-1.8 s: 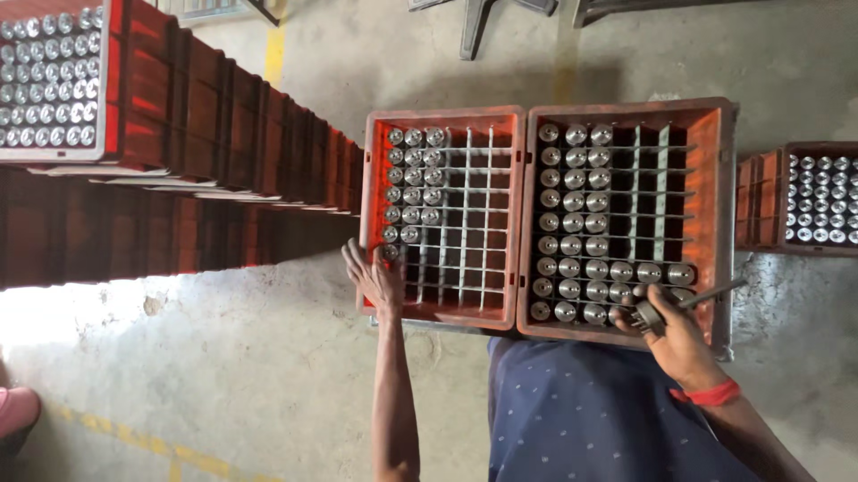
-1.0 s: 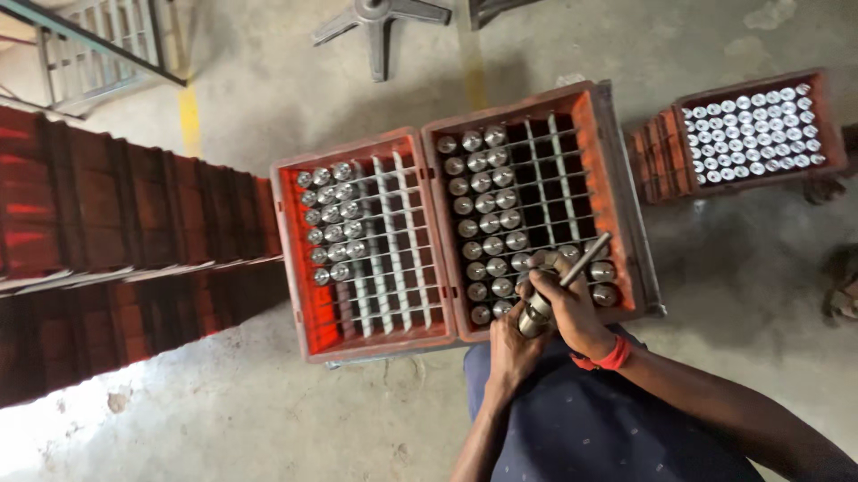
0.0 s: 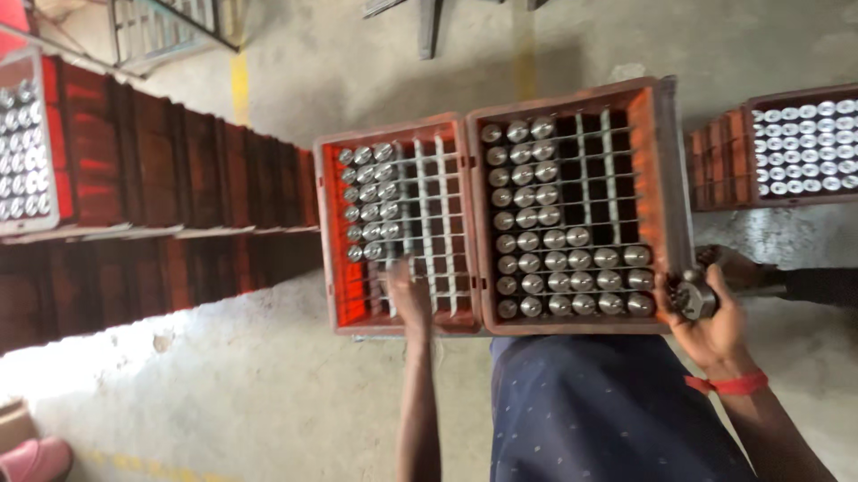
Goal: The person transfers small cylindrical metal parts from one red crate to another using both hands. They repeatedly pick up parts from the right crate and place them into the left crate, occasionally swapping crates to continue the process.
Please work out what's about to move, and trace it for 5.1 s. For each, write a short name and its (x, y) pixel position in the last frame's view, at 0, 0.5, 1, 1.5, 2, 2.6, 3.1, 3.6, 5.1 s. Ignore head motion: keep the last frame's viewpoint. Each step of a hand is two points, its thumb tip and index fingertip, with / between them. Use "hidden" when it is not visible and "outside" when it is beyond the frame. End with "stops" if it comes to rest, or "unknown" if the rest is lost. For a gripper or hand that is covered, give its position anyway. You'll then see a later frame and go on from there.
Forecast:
metal gauge tool with rod handle: (702, 297) (637, 305) (620, 274) (679, 260) (691, 286) (660, 305) (625, 277) (703, 264) (609, 289)
shiny metal cylinder: (374, 250) (365, 271) (587, 302) (597, 273) (603, 234) stops
shiny metal cylinder: (355, 252) (355, 252) (355, 252) (355, 252) (355, 252) (342, 272) (586, 303) (619, 286) (631, 230)
shiny metal cylinder: (391, 230) (391, 230) (391, 230) (391, 230) (391, 230) (391, 230) (391, 230) (391, 230) (470, 265)
left hand: (419, 268)/(412, 249) (377, 276)/(356, 266) (590, 313)/(583, 288) (600, 287)/(599, 269) (468, 257)/(471, 247) (354, 272)/(333, 264) (593, 313)/(583, 290) (630, 300)/(604, 273) (492, 259)/(496, 269)
right hand: (711, 268)/(688, 274) (621, 286)/(610, 289) (602, 256)/(599, 246) (665, 239)/(659, 231) (675, 271)/(673, 261) (643, 287)/(639, 278) (603, 260)/(601, 256) (688, 247)/(683, 237) (587, 292)/(581, 272)

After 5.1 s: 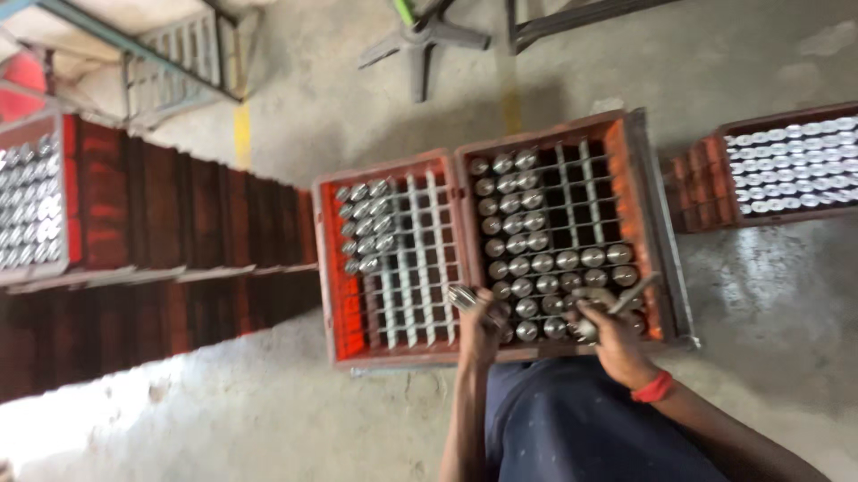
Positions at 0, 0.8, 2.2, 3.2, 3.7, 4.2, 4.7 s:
metal gauge tool with rod handle: (606, 315) (645, 288) (603, 318) (695, 276) (684, 320) (634, 313) (610, 308)
shiny metal cylinder: (465, 297) (586, 317) (565, 235) stops
shiny metal cylinder: (369, 265) (369, 265) (449, 296) (583, 237) (591, 231) stops
shiny metal cylinder: (353, 266) (353, 266) (353, 266) (353, 266) (353, 266) (352, 268) (489, 297)
left hand: (486, 290)/(491, 301) (601, 328)/(579, 303) (473, 289)/(464, 292) (563, 258)/(586, 227) (372, 272)/(352, 260) (366, 265)/(347, 254) (519, 290)/(508, 303)
right hand: (584, 319)/(576, 299) (632, 273)/(627, 266) (579, 327)/(571, 309) (680, 260)/(677, 253) (665, 297)/(660, 291) (619, 301)/(614, 295) (588, 300)/(583, 293)

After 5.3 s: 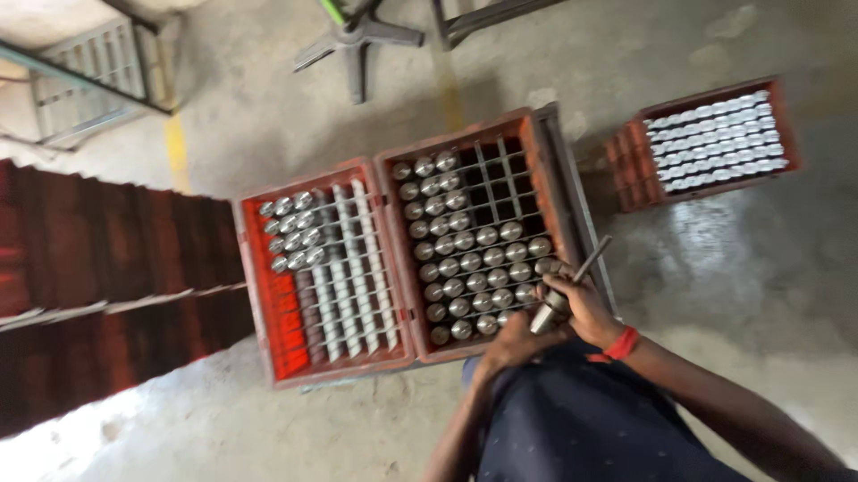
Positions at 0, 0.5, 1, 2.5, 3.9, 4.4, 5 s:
metal gauge tool with rod handle: (570, 285) (622, 280) (603, 294) (611, 257) (519, 285) (560, 271) (624, 276)
shiny metal cylinder: (544, 316) (534, 220) stops
shiny metal cylinder: (315, 256) (315, 256) (321, 253) (474, 227) (469, 210) stops
shiny metal cylinder: (296, 260) (296, 260) (296, 260) (296, 260) (461, 314) (525, 306) hidden
left hand: (562, 335)/(554, 320) (517, 258)/(519, 239) (343, 251)/(323, 241) (483, 242)/(476, 213) (486, 313)/(478, 308) (537, 318)/(519, 291) (428, 243)/(426, 230)
right hand: (549, 277)/(543, 269) (606, 262)/(602, 255) (584, 280)/(580, 274) (593, 244)/(587, 238) (496, 278)/(491, 271) (540, 273)/(532, 258) (604, 262)/(598, 253)

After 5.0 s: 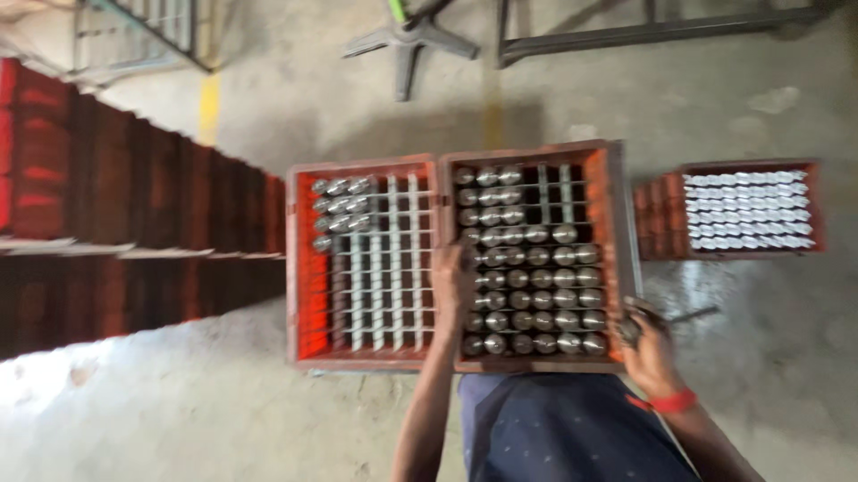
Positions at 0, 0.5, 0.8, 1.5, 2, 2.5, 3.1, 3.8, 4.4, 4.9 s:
metal gauge tool with rod handle: (650, 325) (623, 338) (578, 330) (586, 305) (653, 310) (630, 330) (563, 319) (586, 323) (632, 316) (651, 347)
shiny metal cylinder: (323, 244) (319, 249) (390, 293) (567, 333) (587, 228) stops
shiny metal cylinder: (359, 222) (359, 222) (359, 222) (359, 222) (359, 222) (364, 221) (484, 325) (569, 347) (534, 211) (538, 210)
left hand: (464, 255)/(465, 242) (337, 250)/(318, 241) (418, 280)/(423, 282) (580, 350)/(563, 322) (551, 249)/(558, 232) (367, 212)/(356, 203) (506, 321)/(498, 318) (577, 364)/(563, 343) (516, 223)/(521, 208) (366, 226)/(338, 207)
right hand: (632, 308)/(628, 298) (607, 322)/(605, 317) (562, 314)/(555, 307) (569, 295)/(563, 289) (639, 294)/(635, 288) (612, 314)/(610, 306) (548, 309)/(543, 301) (567, 313)/(559, 303) (620, 301)/(615, 296) (634, 328)/(632, 321)

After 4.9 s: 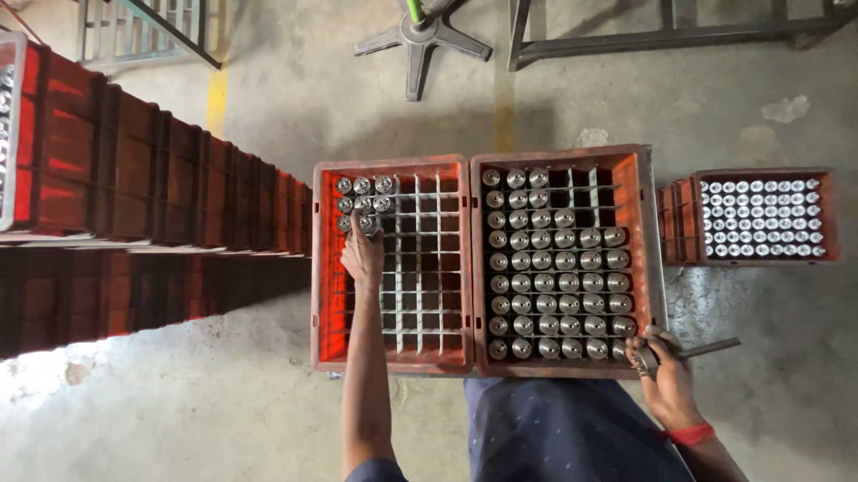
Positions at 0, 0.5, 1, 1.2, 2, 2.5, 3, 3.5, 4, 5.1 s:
metal gauge tool with rod handle: (668, 356) (647, 346) (602, 328) (586, 314) (673, 312) (682, 359) (673, 373) (587, 322) (617, 333) (693, 302)
shiny metal cylinder: (367, 224) (361, 224) (481, 306) (552, 345) (585, 218) (592, 213) stops
shiny metal cylinder: (345, 224) (345, 224) (345, 224) (345, 224) (345, 224) (347, 223) (339, 251) (557, 353) (598, 349) (612, 211)
left hand: (381, 229)/(353, 209) (373, 218)/(361, 214) (498, 305)/(491, 304) (554, 354)/(546, 341) (560, 234)/(573, 208) (365, 231)/(340, 224) (352, 255)/(332, 248) (559, 359)/(553, 344) (591, 365)/(584, 345) (585, 221)/(595, 200)
right hand: (650, 337)/(648, 330) (630, 333)/(629, 326) (583, 319)/(579, 311) (566, 302)/(562, 294) (657, 296)/(659, 290) (664, 337)/(661, 328) (653, 349)/(649, 341) (568, 305)/(563, 297) (592, 314)/(586, 311) (676, 283)/(675, 275)

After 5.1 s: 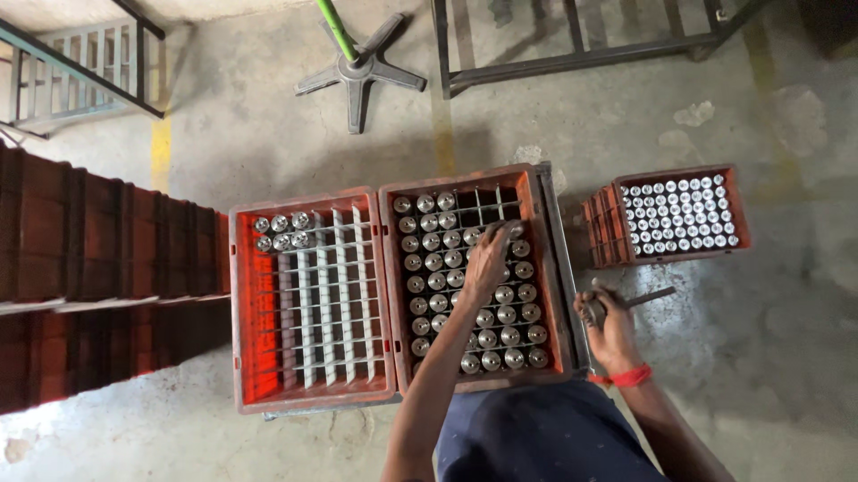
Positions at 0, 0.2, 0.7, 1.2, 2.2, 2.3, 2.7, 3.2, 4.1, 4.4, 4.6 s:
metal gauge tool with rod handle: (615, 307) (616, 325) (600, 352) (557, 355) (581, 307) (575, 312) (586, 345) (585, 372) (507, 337) (571, 294) (584, 305)
shiny metal cylinder: (300, 240) (300, 240) (310, 238) (342, 310) (458, 260) (465, 226) (472, 216) stops
shiny metal cylinder: (300, 221) (300, 221) (300, 221) (300, 221) (300, 221) (300, 221) (300, 221) (307, 220) (483, 360) (464, 281) (462, 205)
left hand: (509, 239)/(515, 220) (450, 250)/(446, 236) (336, 241)/(310, 222) (362, 301)/(363, 289) (471, 263)/(449, 240) (474, 236)/(462, 211) (392, 228)/(383, 219) (334, 218)/(313, 215) (502, 374)/(491, 358) (483, 284)/(460, 275) (468, 219)/(461, 194)
right hand: (599, 289)/(597, 282) (599, 309)/(596, 300) (583, 334)/(578, 327) (541, 342)/(535, 336) (564, 291)/(560, 286) (560, 296)/(556, 291) (568, 325)/(561, 319) (569, 353)/(563, 348) (481, 331)/(474, 329) (558, 275)/(556, 269) (570, 287)/(567, 282)

